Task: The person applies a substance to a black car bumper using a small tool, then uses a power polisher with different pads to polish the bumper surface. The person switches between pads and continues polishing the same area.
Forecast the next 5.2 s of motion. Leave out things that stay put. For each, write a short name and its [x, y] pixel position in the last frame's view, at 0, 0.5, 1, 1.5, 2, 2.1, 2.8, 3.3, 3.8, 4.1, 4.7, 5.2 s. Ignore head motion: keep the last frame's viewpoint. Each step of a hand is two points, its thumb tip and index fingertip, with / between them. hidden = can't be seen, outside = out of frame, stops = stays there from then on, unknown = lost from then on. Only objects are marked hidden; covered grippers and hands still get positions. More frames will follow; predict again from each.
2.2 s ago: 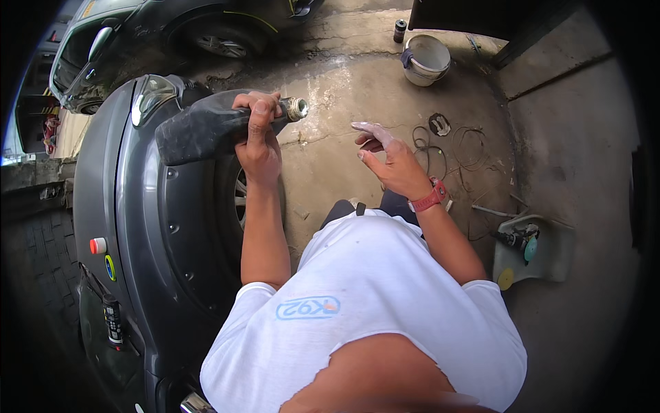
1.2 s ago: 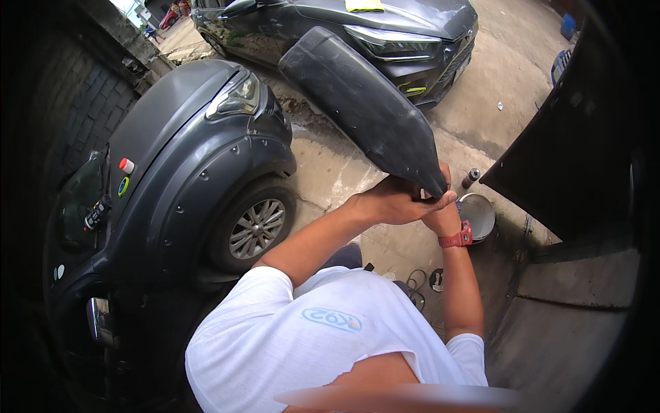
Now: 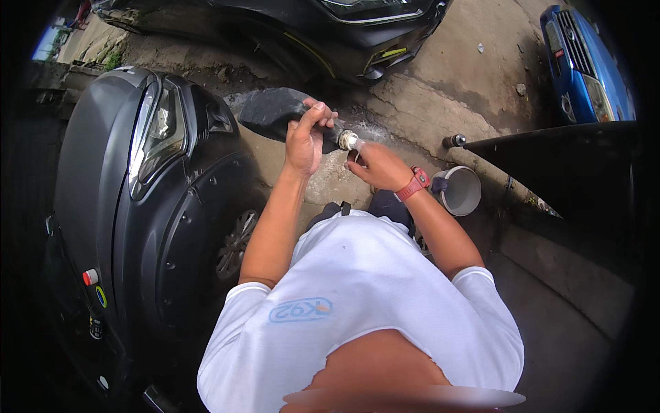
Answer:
black plastic jug: [278, 114] [324, 122] [322, 135] [315, 143] [274, 102] [266, 88] [305, 24] [321, 72] [329, 79] [323, 77] [319, 77] [302, 60]
left hand: [319, 104]/[317, 111] [298, 125]/[301, 137] [305, 146]/[310, 157] [301, 153]/[303, 165] [291, 103]/[295, 116] [287, 91]/[292, 102] [349, 42]/[346, 46] [311, 62]/[314, 69] [312, 66]/[314, 74] [307, 64]/[310, 72] [305, 64]/[308, 72] [323, 57]/[325, 64]
right hand: [351, 165]/[358, 158] [368, 76]/[365, 61] [323, 48]/[332, 42] [341, 43]/[341, 46] [340, 116]/[336, 113] [339, 121]/[331, 113] [321, 66]/[321, 62] [344, 89]/[345, 86] [353, 23]/[361, 19] [357, 43]/[362, 39] [348, 61]/[351, 56] [341, 78]/[347, 77]

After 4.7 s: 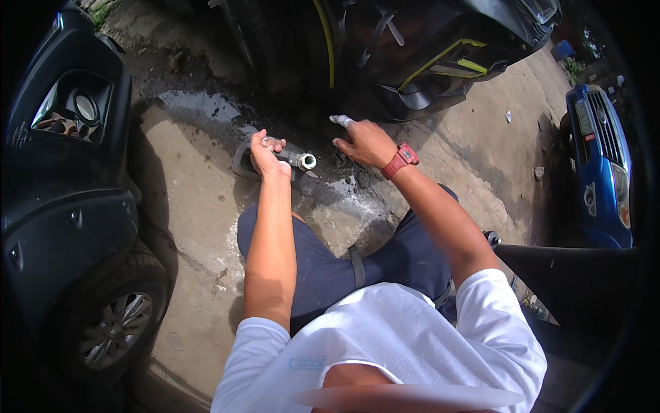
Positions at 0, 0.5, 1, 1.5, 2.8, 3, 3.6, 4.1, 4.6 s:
black plastic jug: [276, 160] [248, 121] [249, 114] [255, 133] [280, 162] [283, 162] [272, 141] [275, 132] [274, 115]
left hand: [260, 129]/[261, 145] [292, 125]/[291, 142] [319, 137]/[316, 152] [282, 123]/[284, 142] [260, 131]/[259, 146] [259, 130]/[259, 147] [285, 123]/[285, 141] [304, 124]/[300, 143] [320, 132]/[316, 150]
right hand: [337, 143]/[344, 134] [315, 171]/[326, 171] [300, 181]/[306, 174] [308, 176]/[305, 167] [384, 107]/[412, 107] [396, 95]/[420, 98] [315, 184]/[329, 189] [314, 189]/[326, 185] [305, 179]/[302, 170]

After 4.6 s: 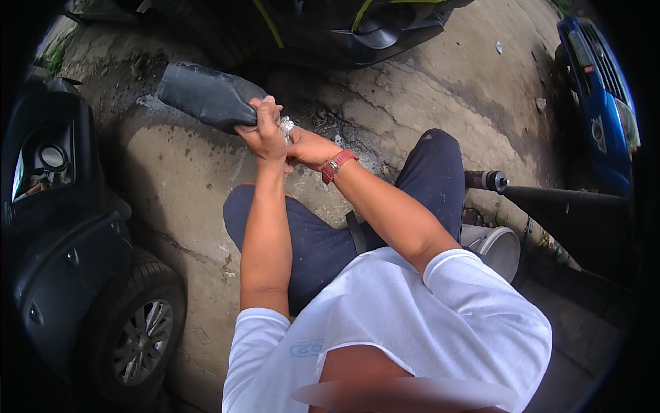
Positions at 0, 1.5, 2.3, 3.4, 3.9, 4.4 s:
black plastic jug: [214, 97] [257, 140] [233, 126] [191, 110] [193, 108] [277, 155]
left hand: [268, 100]/[270, 120] [224, 115]/[225, 129] [234, 103]/[238, 120] [310, 131]/[305, 138] [244, 117]/[254, 134] [216, 121]/[224, 134]
right hand: [271, 151]/[268, 142] [296, 26]/[290, 27] [297, 162]/[306, 158] [280, 150]/[274, 155] [267, 154]/[267, 145] [310, 153]/[320, 151]

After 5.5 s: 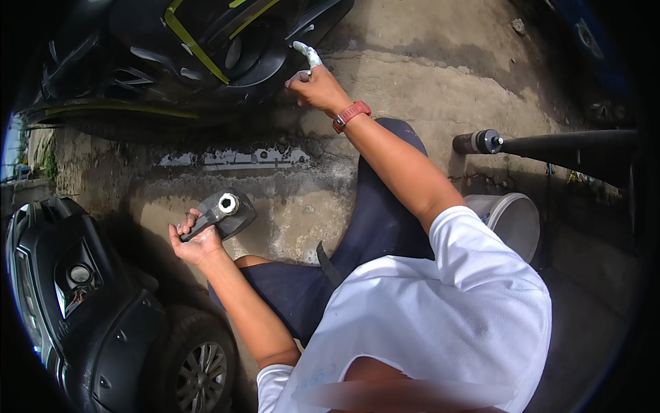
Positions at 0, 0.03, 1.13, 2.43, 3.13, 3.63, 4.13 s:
right hand: [291, 78]/[298, 46] [297, 68]/[306, 39] [266, 133]/[275, 132] [275, 125]/[282, 118] [245, 114]/[250, 101] outside outside

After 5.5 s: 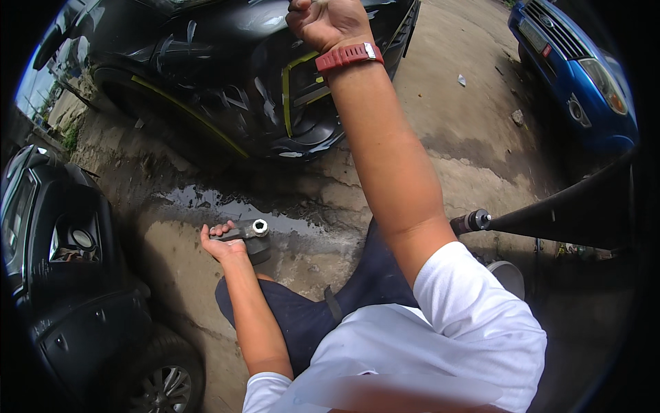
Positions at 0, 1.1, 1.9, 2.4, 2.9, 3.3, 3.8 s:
black plastic jug: [245, 240] [250, 238] [280, 221] [410, 212] [462, 328] [476, 375] [491, 364]
left hand: [203, 225]/[211, 234] [209, 223]/[217, 231] [261, 198]/[284, 199] [396, 225]/[411, 210] [461, 263]/[458, 250] [445, 245]/[440, 234] [404, 320]/[406, 311]
right hand: outside [212, 78]/[210, 82] [288, 227]/[286, 199] [417, 234]/[430, 238] unknown

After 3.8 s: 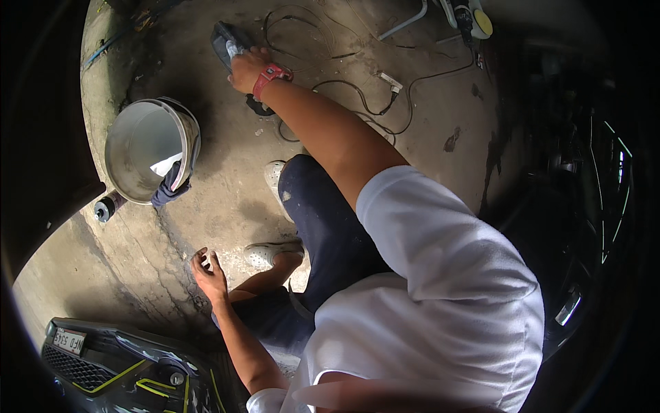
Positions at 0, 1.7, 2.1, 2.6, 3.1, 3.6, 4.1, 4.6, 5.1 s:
power polisher with teal pad: [462, 18] [459, 7] [454, 8] [520, 49] [579, 195] [567, 307] [553, 347] [531, 400] outside
right hand: [232, 79]/[241, 69] [449, 9]/[451, 21] [437, 7]/[441, 15] [518, 65]/[493, 47] [578, 190]/[552, 202] [577, 293]/[561, 297] [562, 341]/[529, 367] [536, 380]/[508, 410] unknown

